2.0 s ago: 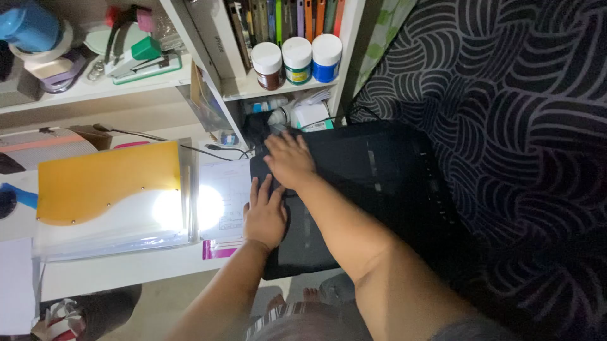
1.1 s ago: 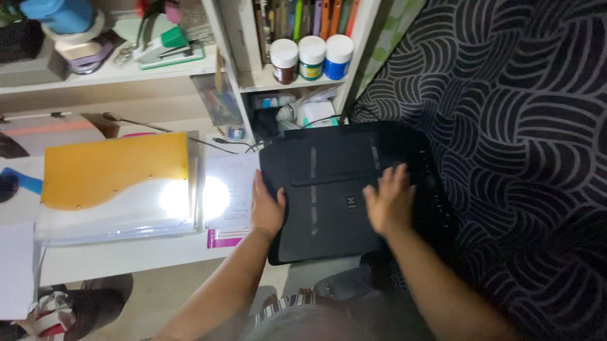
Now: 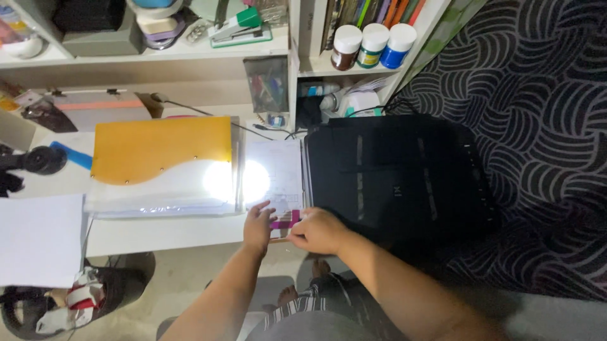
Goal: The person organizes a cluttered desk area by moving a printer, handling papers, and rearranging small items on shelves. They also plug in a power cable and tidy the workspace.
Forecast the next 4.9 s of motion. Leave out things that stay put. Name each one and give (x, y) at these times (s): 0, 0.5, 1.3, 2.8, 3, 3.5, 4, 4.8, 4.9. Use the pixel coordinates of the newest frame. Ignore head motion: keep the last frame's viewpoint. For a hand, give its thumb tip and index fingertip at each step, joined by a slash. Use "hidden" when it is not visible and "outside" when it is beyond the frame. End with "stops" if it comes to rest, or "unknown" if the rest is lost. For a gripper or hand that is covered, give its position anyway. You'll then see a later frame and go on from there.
black cloth: (309, 112) (309, 112) (327, 104) (269, 170) (258, 175) (120, 195) (43, 176) stops
black strap with metal clip: hidden hidden hidden (309, 182) (287, 189) (189, 227) (204, 229) (330, 166) (344, 168)
left hand: (267, 211)/(268, 202) (299, 141)/(298, 138) (315, 105)/(316, 96) (238, 167)/(247, 164) (245, 194)/(250, 192) (100, 188)/(85, 190) (104, 192)/(94, 170) (317, 123)/(314, 107) (323, 114)/(321, 96)
right hand: (290, 240)/(300, 239) (346, 153)/(341, 155) (368, 117)/(366, 112) (304, 132)/(295, 138) (276, 142)/(267, 145) (145, 204)/(145, 185) (166, 205)/(161, 199) (330, 124)/(322, 123) (344, 125)/(334, 123)

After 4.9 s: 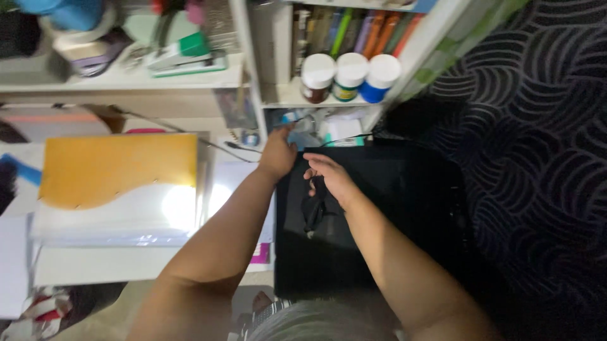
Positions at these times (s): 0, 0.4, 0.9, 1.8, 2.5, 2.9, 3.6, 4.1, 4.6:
black strap with metal clip: (314, 208) (326, 202) (328, 194) stops
bundle of white paper strips: (343, 129) (343, 129) (343, 129) hidden (346, 126) (352, 128) (353, 126) (326, 138) (259, 177)
left hand: (293, 144)/(291, 123) (297, 125)/(294, 118) (316, 134)/(327, 132) (321, 134)/(325, 113) (317, 135)/(329, 133) (317, 140)/(335, 136) (337, 137)/(347, 123) (302, 129)/(303, 126) (232, 193)/(260, 153)
right hand: (313, 161)/(304, 157) (318, 169)/(307, 164) (357, 150)/(358, 138) (354, 140)/(359, 142) (353, 141)/(360, 141) (354, 143)/(359, 143) (357, 143)/(361, 141) (346, 152)/(366, 123) (302, 199)/(292, 198)

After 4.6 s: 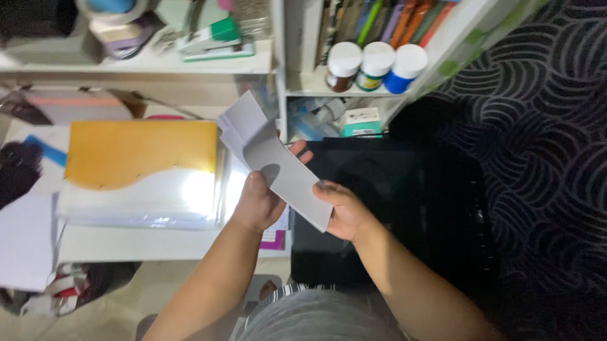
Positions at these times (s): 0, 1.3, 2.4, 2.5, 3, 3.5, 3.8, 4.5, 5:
bundle of white paper strips: (275, 163) (152, 258) (60, 197) (38, 182) outside outside outside outside outside
left hand: (251, 177)/(279, 139) (159, 256)/(166, 215) (95, 209)/(103, 182) (66, 194)/(63, 159) outside outside outside outside outside
right hand: (317, 188)/(306, 186) (189, 256)/(177, 244) (97, 151)/(93, 130) (89, 131)/(87, 110) outside outside outside outside outside

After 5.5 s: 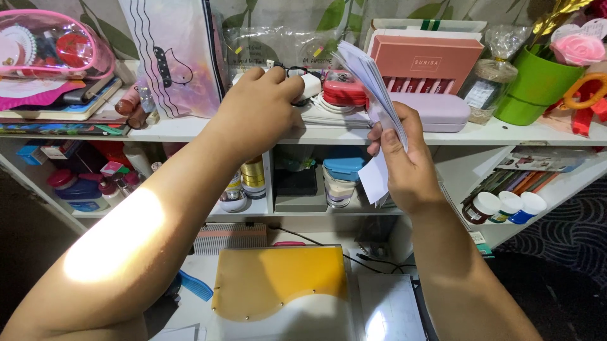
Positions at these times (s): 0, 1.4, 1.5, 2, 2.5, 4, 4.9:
bundle of white paper strips: (377, 109) (375, 114) (374, 116) (376, 114) (356, 121) (290, 134) (285, 130)
flat stack of white sheets: (322, 117) (323, 114) (324, 114) (327, 116) hidden (329, 107) (314, 106)
left hand: (289, 127)/(285, 126) (288, 126)/(291, 126) (294, 125)/(293, 121) (295, 123)/(300, 124) (289, 122)/(289, 118) (292, 117)/(304, 113) (295, 113)/(315, 89)
right hand: (386, 130)/(379, 110) (384, 136)/(380, 115) (384, 137)/(380, 115) (385, 135)/(381, 115) (379, 143)/(386, 113) (310, 152)/(301, 131) (289, 149)/(286, 134)

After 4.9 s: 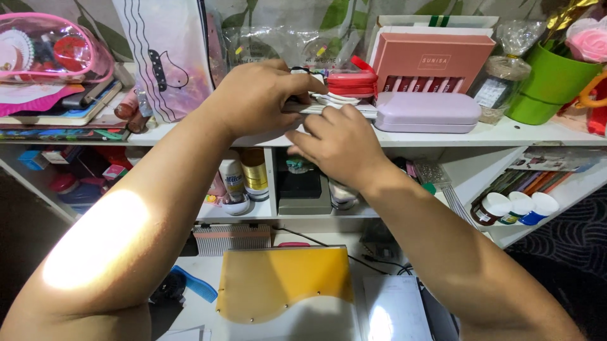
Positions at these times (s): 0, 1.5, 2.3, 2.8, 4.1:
bundle of white paper strips: (289, 133) (293, 129) (302, 125) hidden hidden
flat stack of white sheets: (318, 108) (293, 120) (303, 117) hidden hidden
left hand: (299, 115)/(319, 90) (250, 132)/(267, 104) (385, 245)/(397, 233) (494, 302)/(496, 282) (430, 237)/(427, 223)
right hand: (293, 151)/(290, 137) (322, 133)/(344, 118) (380, 228)/(388, 222) (489, 286)/(490, 285) (490, 260)/(491, 254)

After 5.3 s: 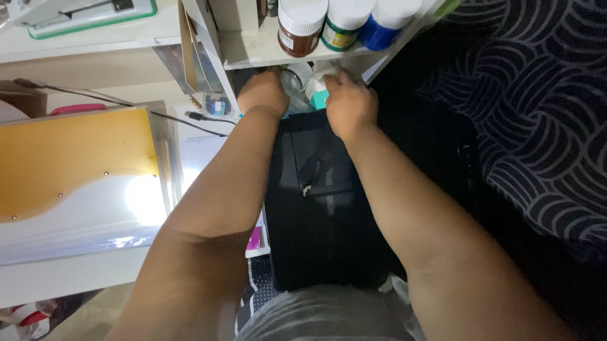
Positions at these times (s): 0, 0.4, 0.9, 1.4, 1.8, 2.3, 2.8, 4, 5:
white ink bottle with black label: (296, 78) (269, 100) (290, 152) (316, 167) (335, 187) (342, 204) stops
small bottle with blue label: hidden (235, 119) (231, 190) (264, 166) (286, 172) (266, 186) (229, 165) (226, 180) hidden
clear plastic case: hidden hidden (313, 108) (317, 111) (320, 161) (314, 174) stops
orange and white box: hidden hidden (308, 82) (308, 82) (308, 82) (308, 82) (306, 88) (344, 140) (326, 161)
left hand: (278, 91)/(278, 69) (252, 125)/(232, 105) (255, 154)/(251, 156) (282, 167)/(273, 159) (303, 180)/(292, 164) (293, 146)/(283, 126) (238, 166)/(221, 149) (286, 131)/(282, 113) (288, 66)/(287, 50)
right hand: (330, 98)/(327, 78) (327, 100)/(332, 83) (331, 109)/(327, 98) (342, 113)/(334, 110) (368, 155)/(364, 157) (365, 123)/(358, 124) (312, 77)/(312, 71) (377, 124)/(371, 122) (316, 99)/(321, 72)

